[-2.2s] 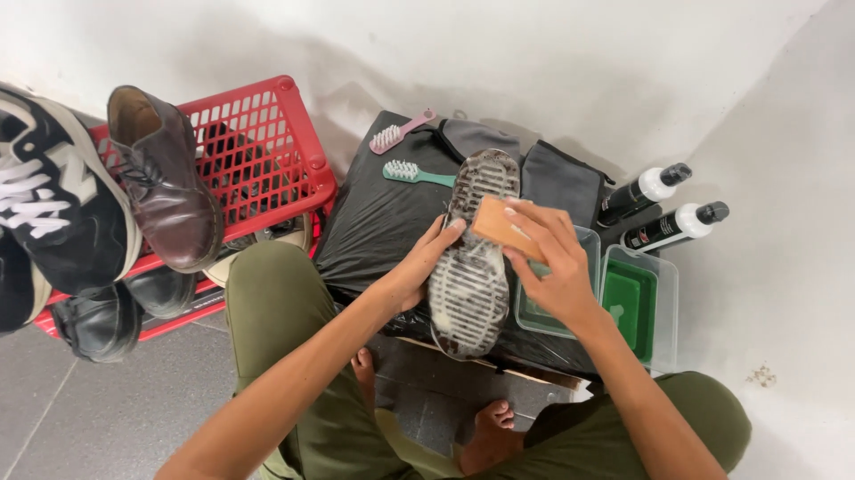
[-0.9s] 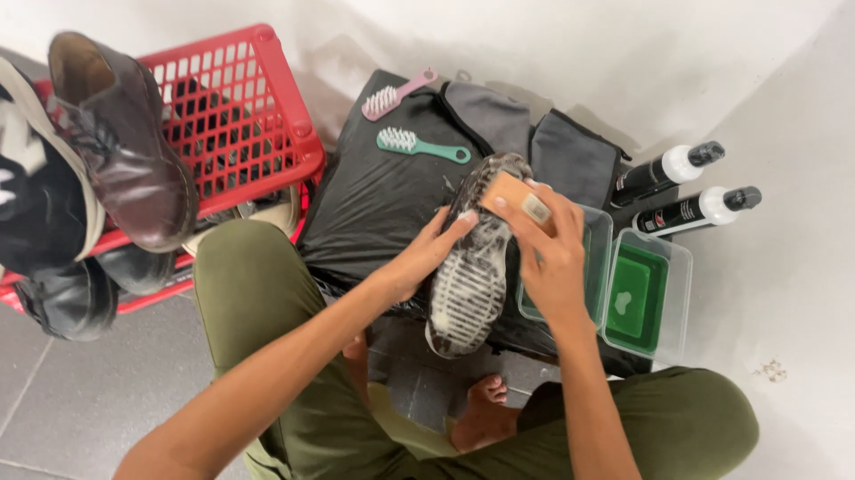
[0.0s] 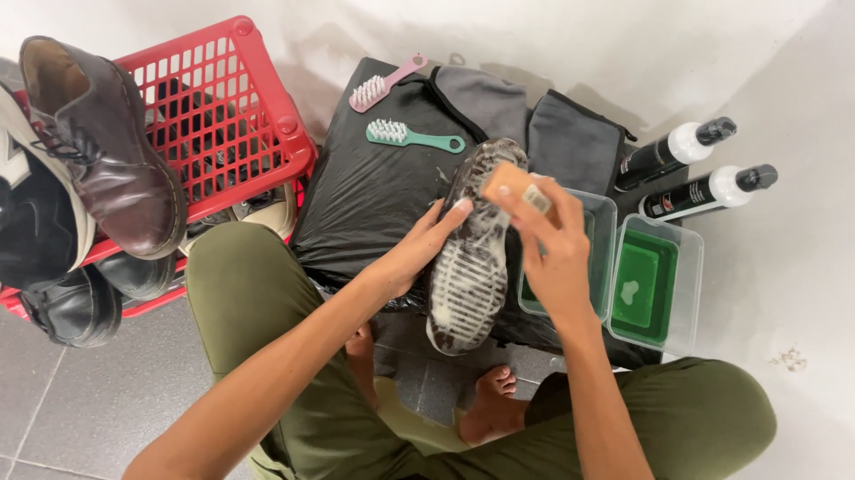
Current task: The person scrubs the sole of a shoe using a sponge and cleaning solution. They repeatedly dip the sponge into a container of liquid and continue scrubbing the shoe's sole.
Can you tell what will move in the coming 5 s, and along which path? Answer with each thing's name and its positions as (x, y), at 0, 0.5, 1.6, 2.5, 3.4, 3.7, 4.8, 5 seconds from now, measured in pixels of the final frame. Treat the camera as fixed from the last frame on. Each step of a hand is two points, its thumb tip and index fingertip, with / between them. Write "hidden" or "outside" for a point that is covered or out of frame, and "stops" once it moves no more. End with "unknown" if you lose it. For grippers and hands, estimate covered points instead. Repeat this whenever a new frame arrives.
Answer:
dark leather shoe with soapy ribbed sole: (476, 247) (476, 249) (500, 249) (504, 253) stops
wooden block scrub brush: (521, 195) (515, 202) (698, 250) (662, 267) (657, 266) (658, 267) (674, 265) (675, 265)
left hand: (474, 201)/(442, 205) (475, 201)/(443, 207) (512, 206)/(461, 204) (513, 215)/(466, 207) stops
right hand: (526, 214)/(504, 187) (513, 222)/(496, 194) (681, 257)/(715, 219) (646, 274)/(677, 243) (643, 275)/(671, 245) (644, 274)/(672, 244) (658, 274)/(690, 241) (660, 273)/(692, 241)

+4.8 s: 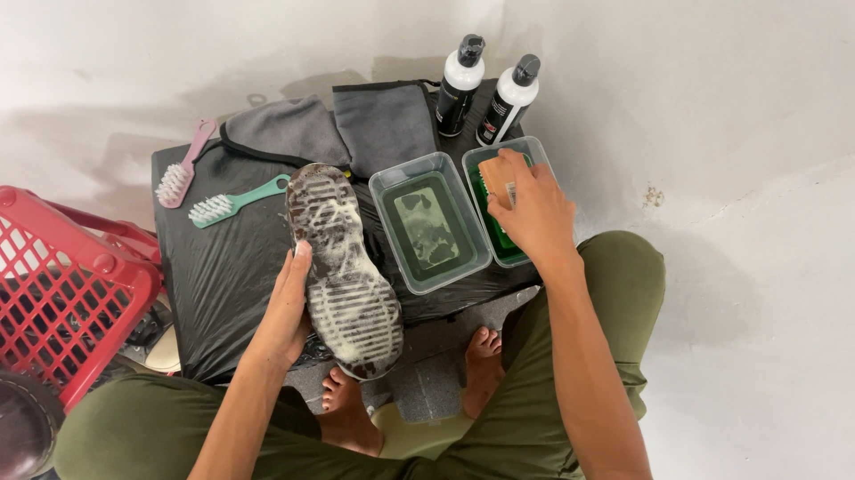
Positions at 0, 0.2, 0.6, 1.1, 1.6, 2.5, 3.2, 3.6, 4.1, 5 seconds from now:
dark leather shoe with soapy ribbed sole: (343, 271) (343, 270) (343, 270) (338, 273) (324, 280) (318, 279) (298, 281) (295, 283) (302, 279) (294, 290)
wooden block scrub brush: (502, 183) (503, 182) (493, 174) (417, 200) (321, 209) (288, 191) (289, 250) (297, 282) (295, 302) (281, 306)
left hand: (310, 237)/(295, 245) (309, 236)/(293, 246) (309, 236)/(293, 246) (300, 235)/(285, 244) (284, 241)/(282, 243) (268, 248)/(277, 242) (242, 242)/(285, 228) (225, 229)/(281, 235) (243, 238)/(292, 244) (204, 252)/(263, 247)
right hand: (495, 198)/(503, 155) (494, 198)/(504, 154) (485, 196)/(495, 147) (418, 224)/(406, 165) (332, 224)/(300, 200) (289, 211)/(272, 203) (298, 266)/(269, 256) (308, 295)/(280, 293) (300, 319)/(286, 309) (291, 321)/(257, 317)

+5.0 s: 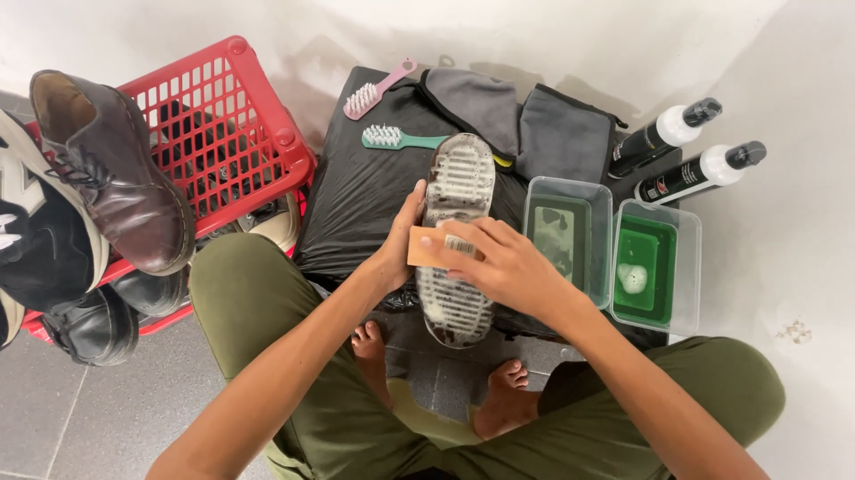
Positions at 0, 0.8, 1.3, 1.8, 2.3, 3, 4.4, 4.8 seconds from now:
dark leather shoe with soapy ribbed sole: (458, 240) (457, 236) (458, 240) (459, 244) (457, 239) (460, 207) (458, 200) (457, 197)
wooden block scrub brush: (446, 248) (452, 251) (456, 251) (446, 270) (451, 272) (453, 252) (452, 257) (459, 258)
left hand: (427, 171)/(439, 190) (438, 161)/(445, 181) (439, 184)/(441, 191) (435, 169)/(427, 184) (438, 175)/(437, 185) (444, 182)/(438, 165) (436, 180)/(443, 165) (436, 179)/(435, 165)
right hand: (444, 264)/(426, 247) (449, 264)/(424, 234) (450, 271)/(416, 245) (446, 291)/(404, 272) (453, 284)/(411, 270) (446, 264)/(412, 243) (443, 265)/(418, 250) (450, 263)/(426, 253)

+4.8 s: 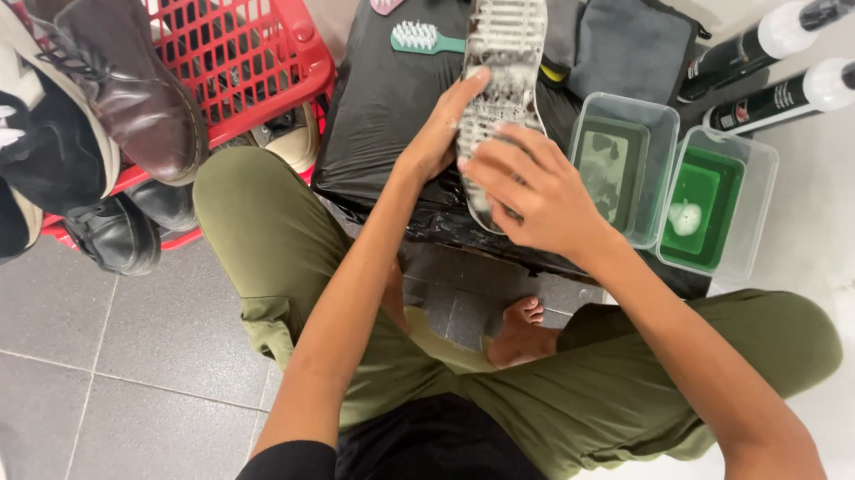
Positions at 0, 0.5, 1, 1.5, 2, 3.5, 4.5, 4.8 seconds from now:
dark leather shoe with soapy ribbed sole: (501, 107) (500, 100) (499, 109) (506, 115) (494, 113) (515, 125) (520, 127) (522, 130)
wooden block scrub brush: (502, 175) (486, 194) (487, 186) (503, 135) (511, 100) (536, 106) (544, 108) (545, 114)
left hand: (482, 78)/(476, 70) (482, 78)/(472, 73) (489, 60)/(475, 71) (471, 66)/(487, 67) (479, 54)/(496, 52) (495, 137)/(496, 73) (495, 128)/(495, 81) (491, 129)/(493, 84)
right hand: (490, 181)/(465, 166) (480, 202)/(445, 190) (475, 200)/(448, 182) (487, 147)/(490, 129) (514, 114)/(489, 93) (543, 127)/(519, 101) (554, 129)/(528, 101) (554, 132)/(528, 105)

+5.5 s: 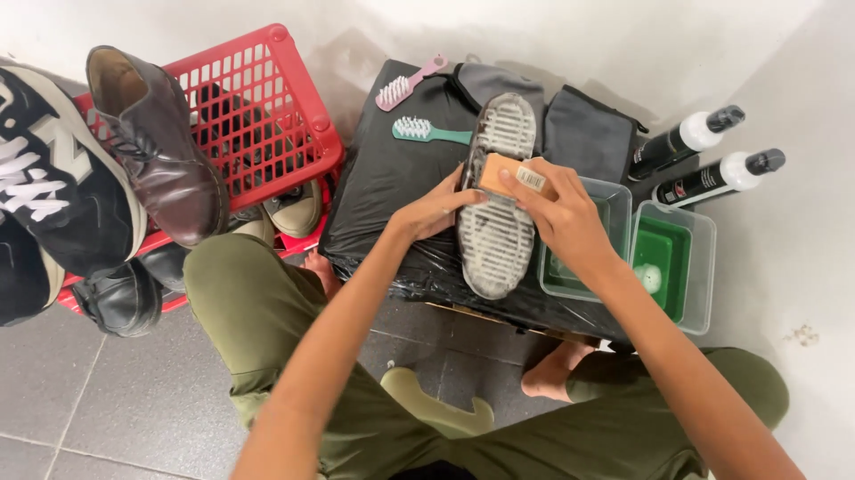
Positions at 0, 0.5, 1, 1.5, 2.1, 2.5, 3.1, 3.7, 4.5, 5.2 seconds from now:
dark leather shoe with soapy ribbed sole: (500, 196) (503, 191) (507, 169) (504, 174) (493, 186) (491, 190) (484, 189) (472, 190) (465, 199) (465, 188)
wooden block scrub brush: (517, 180) (517, 173) (524, 160) (525, 160) (507, 183) (498, 172) (494, 156) (487, 169) (493, 181) (498, 148)
left hand: (503, 194)/(482, 157) (500, 188)/(490, 164) (505, 158)/(475, 141) (508, 172)/(481, 137) (512, 182)/(467, 149) (495, 190)/(461, 157) (486, 188)/(460, 151) (462, 184)/(448, 156) (461, 183)/(440, 165) (461, 177)/(445, 148)
right hand: (524, 197)/(506, 179) (523, 192)/(507, 176) (531, 179)/(515, 158) (535, 178)/(514, 156) (526, 194)/(495, 180) (510, 186)/(487, 176) (507, 170)/(479, 151) (503, 191)/(476, 171) (508, 201)/(486, 181) (509, 169)/(489, 141)

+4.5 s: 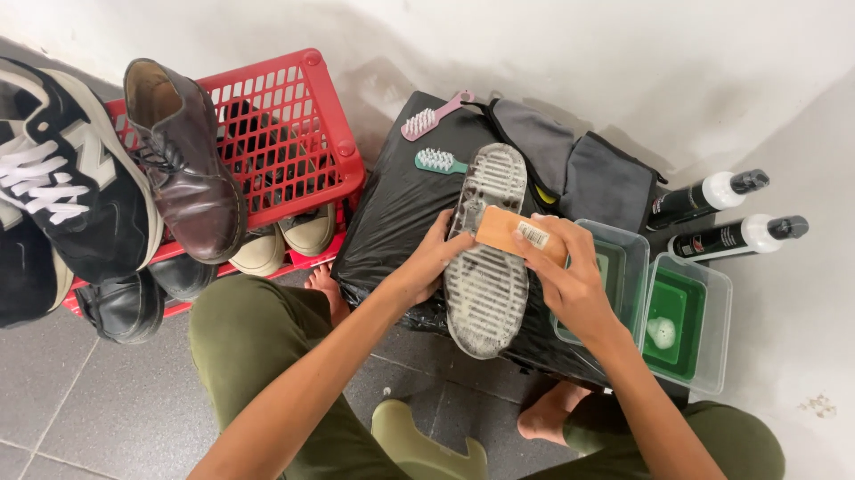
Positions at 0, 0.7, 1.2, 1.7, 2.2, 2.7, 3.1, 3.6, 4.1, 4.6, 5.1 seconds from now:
dark leather shoe with soapy ribbed sole: (488, 251) (488, 239) (498, 246) (516, 252) (550, 247) (544, 257) (553, 264) (539, 251) (551, 268) (560, 288) (564, 296)
wooden block scrub brush: (518, 236) (525, 203) (527, 227) (542, 247) (583, 233) (563, 235) (573, 251) (557, 281) (592, 254) (622, 244) (666, 219)
left hand: (488, 238)/(463, 211) (486, 230)/(469, 195) (500, 246)/(478, 198) (488, 228)/(489, 195) (530, 196)/(569, 220) (526, 210)/(560, 235) (548, 218)/(556, 230) (528, 195)/(559, 225) (546, 206)/(566, 240) (580, 231)/(560, 232) (585, 251)/(563, 237)
right hand: (532, 257)/(513, 237) (534, 224)/(517, 197) (532, 250)/(518, 218) (546, 273)/(542, 221) (594, 271)/(600, 205) (555, 260)/(557, 219) (566, 278)/(564, 239) (555, 299)/(546, 274) (573, 275)/(577, 243) (602, 268)/(604, 226) (655, 245)/(667, 191)

